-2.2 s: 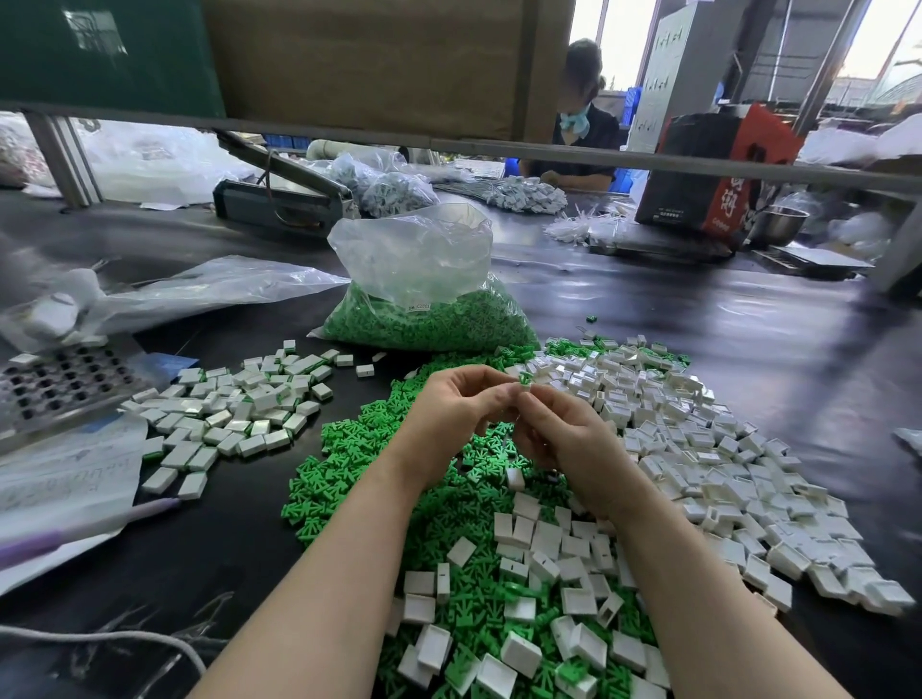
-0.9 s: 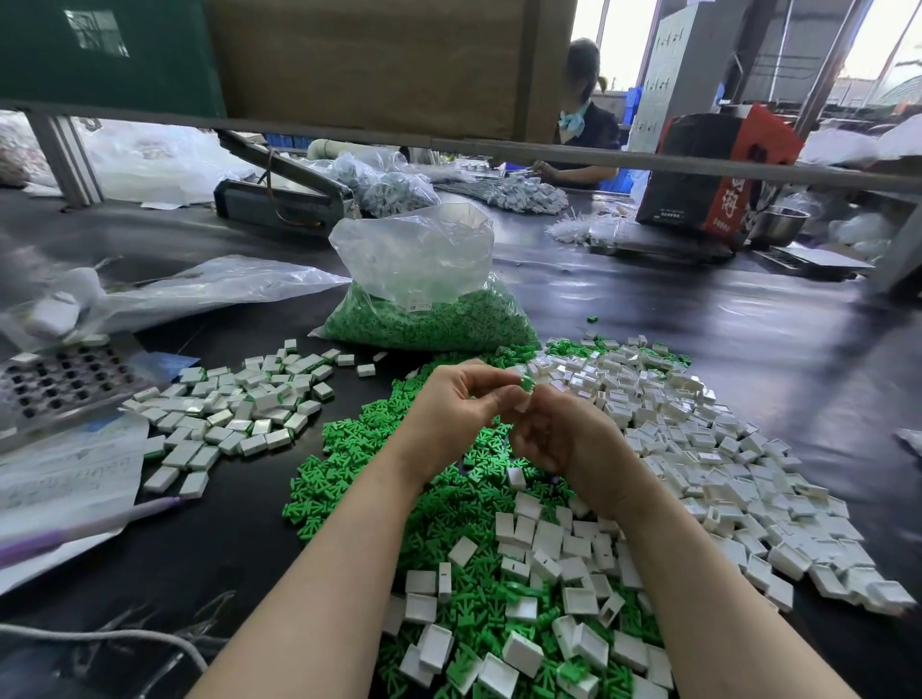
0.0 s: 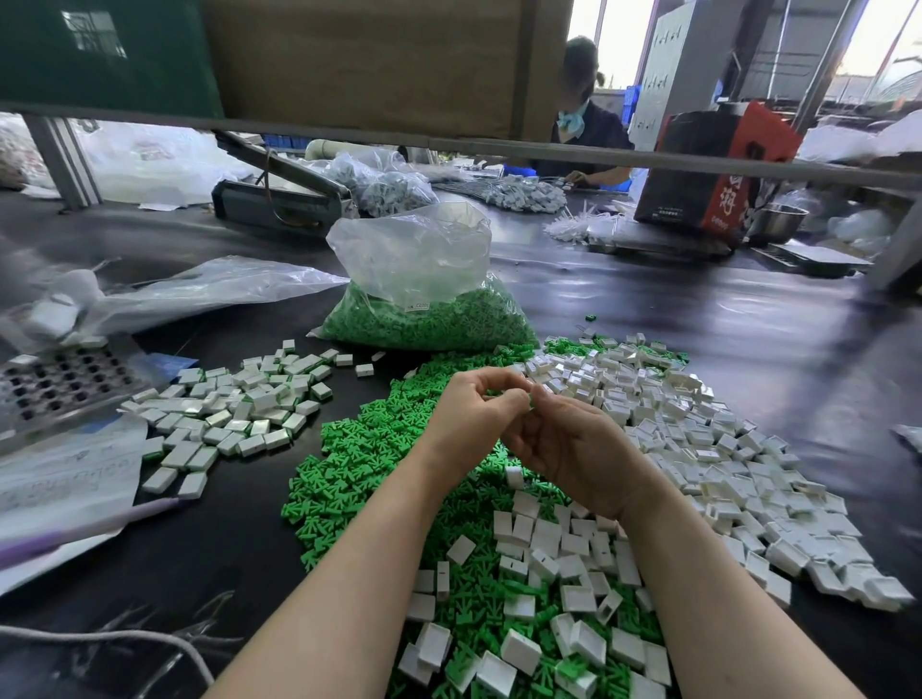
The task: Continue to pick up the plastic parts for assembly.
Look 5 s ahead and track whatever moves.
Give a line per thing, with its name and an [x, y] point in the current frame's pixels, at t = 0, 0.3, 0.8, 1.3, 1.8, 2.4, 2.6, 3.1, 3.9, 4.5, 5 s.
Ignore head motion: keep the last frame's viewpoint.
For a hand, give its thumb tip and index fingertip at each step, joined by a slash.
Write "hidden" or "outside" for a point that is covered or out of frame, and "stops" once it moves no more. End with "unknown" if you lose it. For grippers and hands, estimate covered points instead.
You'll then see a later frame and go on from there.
left hand: [518, 400]/[536, 405] [527, 407]/[536, 413] [520, 407]/[543, 412] [520, 410]/[542, 417] [525, 411]/[549, 414] [517, 414]/[541, 417] [522, 415]/[543, 416] [523, 411]/[545, 413] [528, 410]/[550, 394] [524, 404]/[545, 389] [523, 398]/[541, 402]
right hand: [528, 388]/[490, 398] [529, 396]/[493, 408] [518, 401]/[485, 402] [517, 404]/[485, 415] [516, 401]/[487, 415] [515, 402]/[494, 420] [516, 402]/[495, 422] [513, 400]/[488, 420] [533, 384]/[494, 397] [533, 384]/[501, 407] [533, 386]/[511, 408]

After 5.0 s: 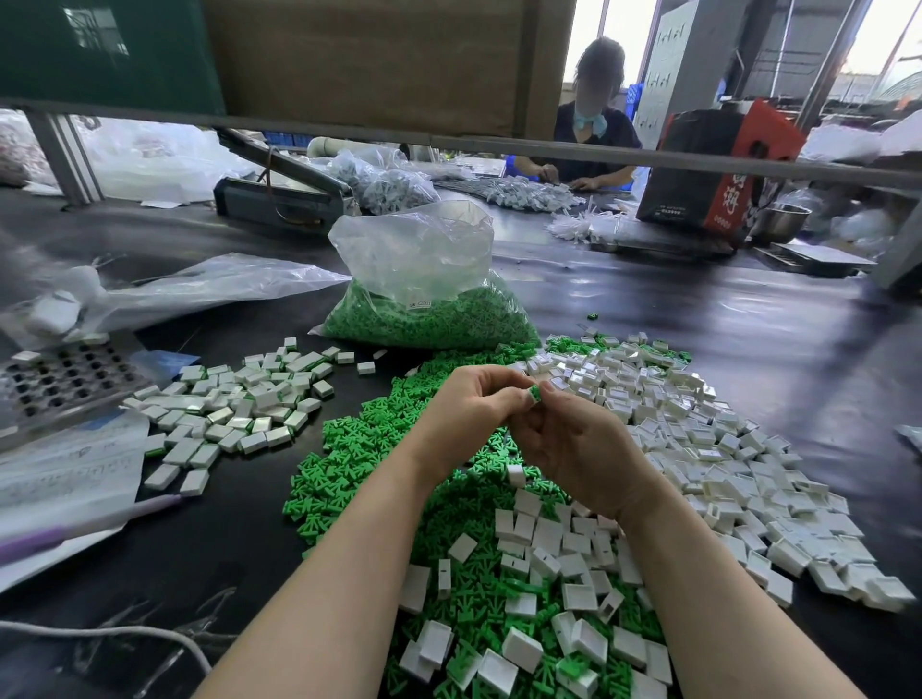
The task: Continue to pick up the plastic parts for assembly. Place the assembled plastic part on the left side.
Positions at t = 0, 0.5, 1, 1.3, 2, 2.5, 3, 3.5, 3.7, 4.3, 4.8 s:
white plastic shell with green insert: [533, 392] hidden hidden hidden [520, 378] hidden hidden hidden hidden hidden hidden
left hand: [525, 396]/[543, 400] [532, 399]/[540, 408] [533, 404]/[535, 415] [533, 401]/[542, 410] [522, 385]/[523, 378] [335, 377]/[325, 373] [339, 371]/[336, 366] [485, 401]/[487, 398] [490, 405]/[492, 403] [504, 390]/[504, 383] [514, 388]/[506, 381]
right hand: [535, 385]/[513, 407] [522, 394]/[489, 394] [527, 398]/[497, 399] [526, 388]/[496, 400] [543, 383]/[534, 387] [547, 390]/[545, 402] [591, 422]/[582, 378] [603, 427]/[590, 417] [598, 422]/[588, 420] [524, 411]/[518, 386] [511, 429]/[513, 417]

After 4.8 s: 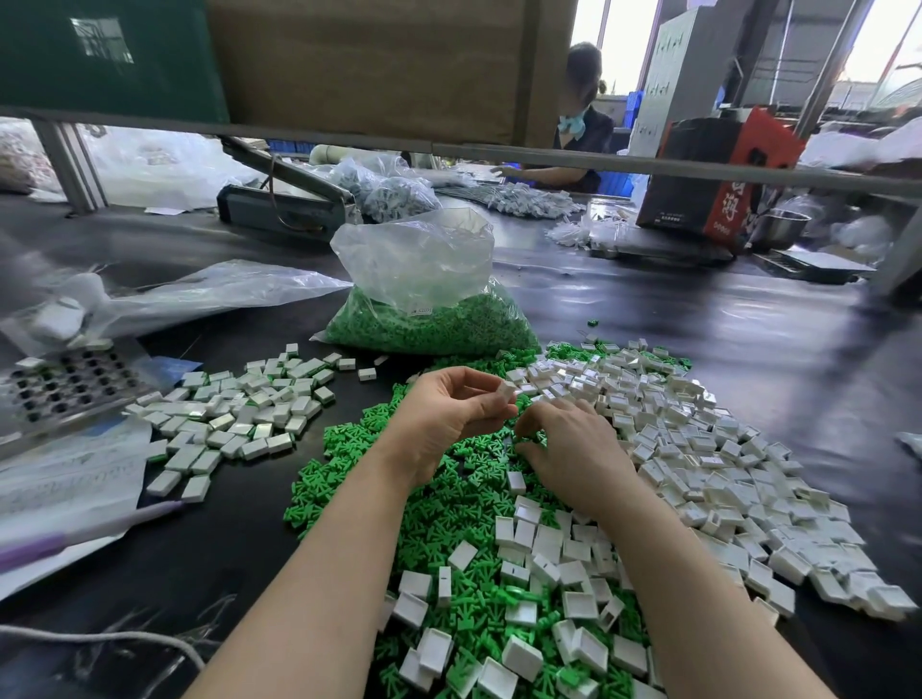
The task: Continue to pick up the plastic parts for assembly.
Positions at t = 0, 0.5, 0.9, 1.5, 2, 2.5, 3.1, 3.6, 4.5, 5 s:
small white plastic shell: [506, 391] [497, 380] [493, 381] [500, 374] [518, 392] [523, 390] [524, 385] [524, 387] [517, 414] hidden
small green plastic insert: hidden hidden [527, 398] [536, 377] [547, 370] [532, 380] [533, 382] [531, 381] [522, 403] hidden
left hand: [514, 395]/[506, 388] [506, 389]/[504, 373] [493, 385]/[489, 372] [509, 378]/[516, 361] [526, 395]/[518, 394] [530, 395]/[526, 392] [526, 391]/[528, 385] [525, 390]/[524, 385] [515, 408]/[511, 433] [517, 428]/[511, 448]
right hand: [511, 435]/[514, 423] [512, 435]/[516, 427] [521, 409]/[522, 398] [539, 388]/[535, 368] [549, 370]/[548, 369] [539, 378]/[538, 377] [541, 381]/[538, 383] [538, 380]/[539, 381] [524, 416]/[533, 441] [517, 433]/[535, 455]

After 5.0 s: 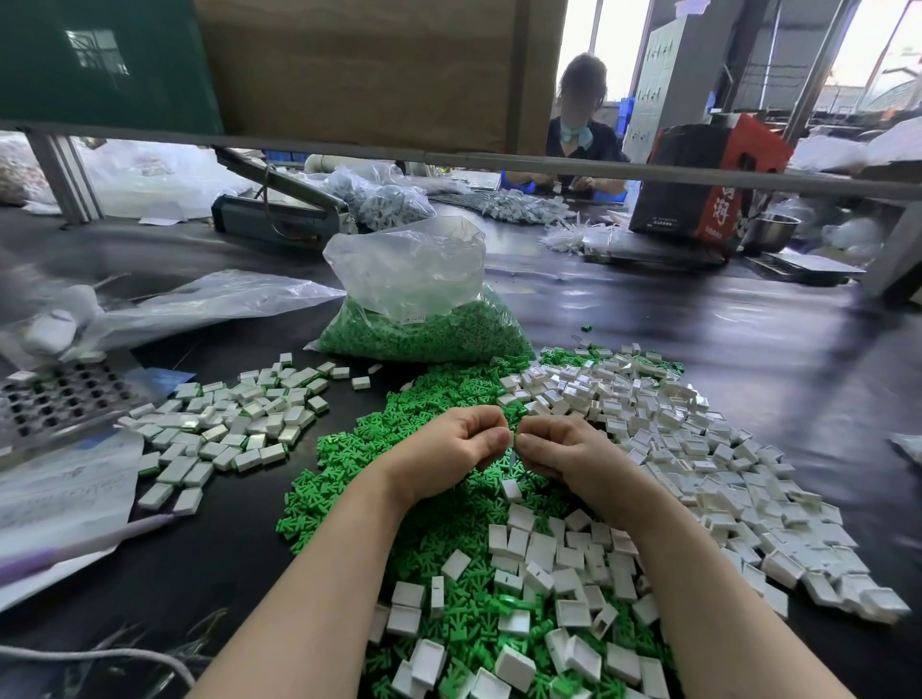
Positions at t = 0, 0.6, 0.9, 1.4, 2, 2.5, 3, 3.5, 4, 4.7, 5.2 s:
left hand: [510, 435]/[504, 455] [510, 437]/[509, 457] [511, 438]/[507, 456] [509, 416]/[500, 441] [507, 413]/[504, 444] [512, 428]/[500, 453] [508, 413]/[510, 437] [498, 391]/[495, 431] [501, 402]/[496, 435] [510, 428]/[502, 453] [512, 433]/[509, 458]
right hand: [510, 440]/[528, 463] [510, 447]/[521, 467] [509, 448]/[522, 468] [513, 422]/[515, 454] [508, 429]/[508, 445] [504, 442]/[492, 457] [508, 419]/[516, 451] [515, 400]/[520, 432] [508, 414]/[513, 443] [507, 438]/[502, 463] [504, 442]/[507, 466]

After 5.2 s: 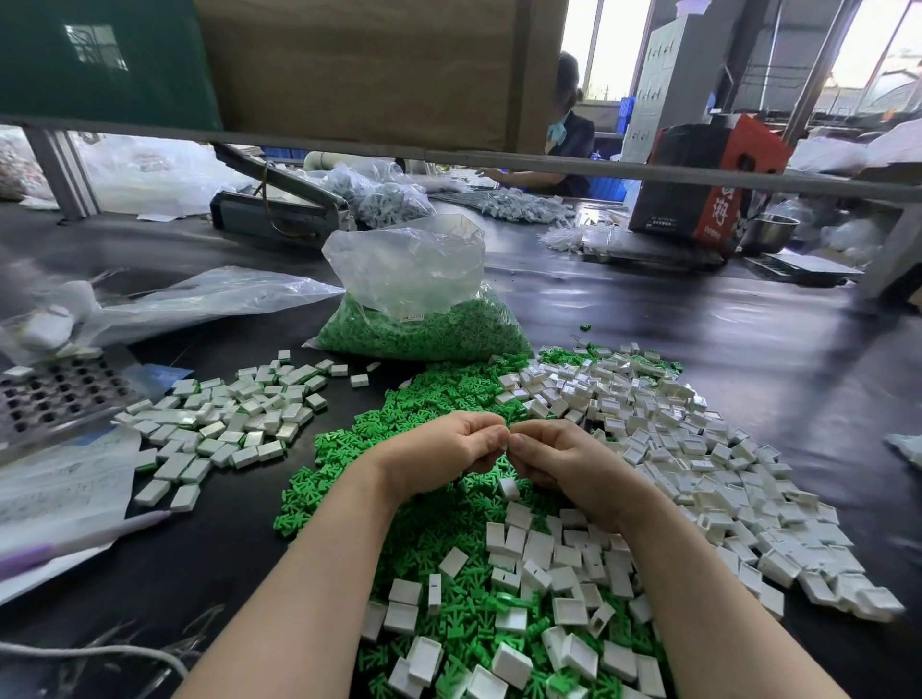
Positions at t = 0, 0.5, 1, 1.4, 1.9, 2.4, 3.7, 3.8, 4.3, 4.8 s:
small white plastic shell: hidden hidden [513, 414] [522, 411] [525, 407] hidden hidden hidden [520, 397] [517, 393]
left hand: [510, 431]/[507, 456] [504, 420]/[507, 446] [512, 419]/[517, 414] [521, 414]/[526, 404] [524, 412]/[531, 405] [512, 413]/[516, 422] [520, 409]/[524, 417] [521, 408]/[527, 416] [516, 407]/[528, 405] [522, 411]/[528, 412]
right hand: [502, 440]/[505, 464] [506, 425]/[508, 454] [531, 382]/[498, 446] [529, 384]/[503, 425] [532, 383]/[504, 421] [520, 389]/[488, 420] [520, 397]/[487, 413] [520, 401]/[487, 407] [538, 382]/[503, 422] [514, 392]/[501, 425]

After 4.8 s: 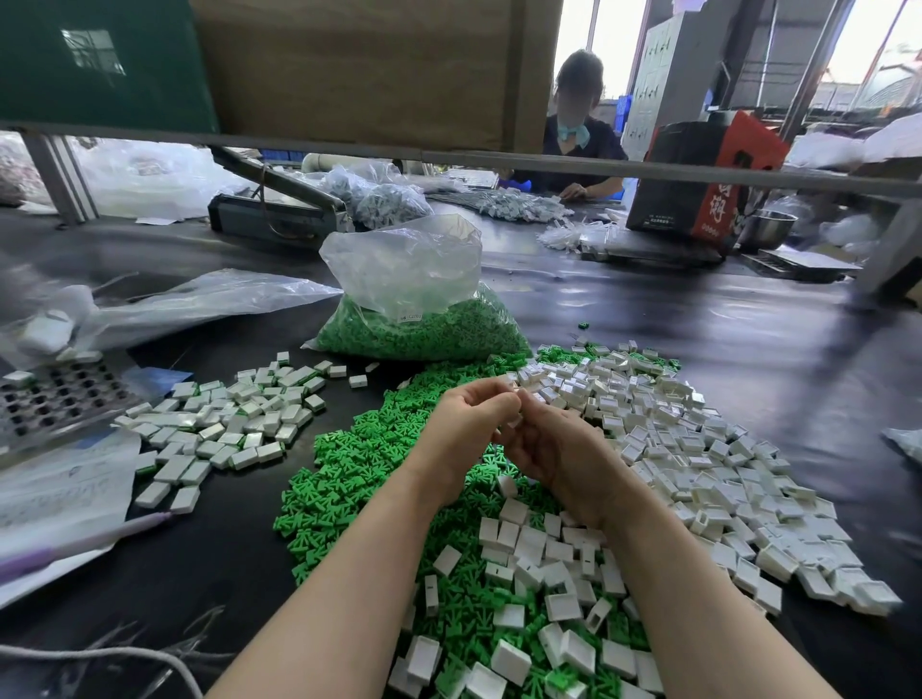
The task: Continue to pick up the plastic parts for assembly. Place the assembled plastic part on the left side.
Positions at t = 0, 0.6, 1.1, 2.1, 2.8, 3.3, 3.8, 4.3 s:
small white plastic shell: hidden hidden hidden hidden [513, 394] [496, 384] [495, 386] [504, 385]
left hand: [519, 410]/[526, 411] [523, 407]/[524, 420] [452, 385]/[454, 392] [435, 392]/[433, 395] [531, 425]/[534, 400] [508, 397]/[502, 368] [515, 402]/[495, 389] [509, 393]/[506, 383]
right hand: [510, 391]/[498, 424] [506, 403]/[488, 422] [520, 388]/[517, 418] [562, 421]/[601, 432] [510, 397]/[524, 388] [512, 450]/[514, 441] [521, 402]/[523, 381] [533, 385]/[530, 373]

